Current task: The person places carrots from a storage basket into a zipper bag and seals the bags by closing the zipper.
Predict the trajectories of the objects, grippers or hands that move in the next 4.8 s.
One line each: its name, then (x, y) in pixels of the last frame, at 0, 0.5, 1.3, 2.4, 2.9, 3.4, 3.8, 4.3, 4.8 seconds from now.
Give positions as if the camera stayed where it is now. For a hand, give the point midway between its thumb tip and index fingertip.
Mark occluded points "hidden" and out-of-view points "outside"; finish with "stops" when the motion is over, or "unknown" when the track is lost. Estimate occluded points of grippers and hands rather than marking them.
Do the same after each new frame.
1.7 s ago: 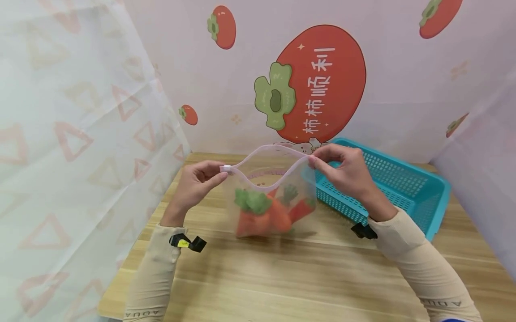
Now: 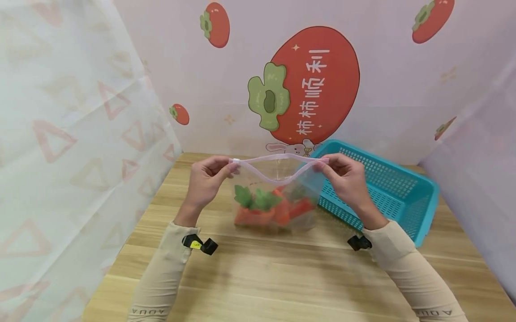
clear zipper bag of carrots: (277, 194) (274, 202) (276, 202) (277, 208) (277, 208) (276, 208) (274, 208) stops
right hand: (320, 164) (326, 164) (326, 159) (243, 163) (237, 167) (236, 167) (242, 166) (242, 168) (247, 166)

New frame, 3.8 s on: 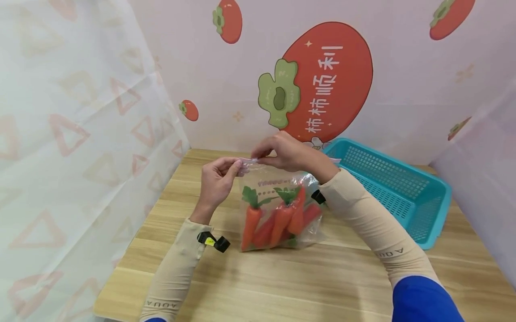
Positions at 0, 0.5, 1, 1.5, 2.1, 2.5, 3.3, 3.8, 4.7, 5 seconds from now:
clear zipper bag of carrots: (285, 206) (285, 206) (281, 206) (276, 207) (272, 209) (266, 208) (264, 209) stops
left hand: (242, 163) (243, 160) (239, 161) (237, 162) (232, 162) (226, 162) (222, 161) stops
right hand: (253, 163) (253, 164) (258, 163) (263, 165) (264, 166) (274, 166) (279, 168) (287, 171) (300, 169) (302, 171)

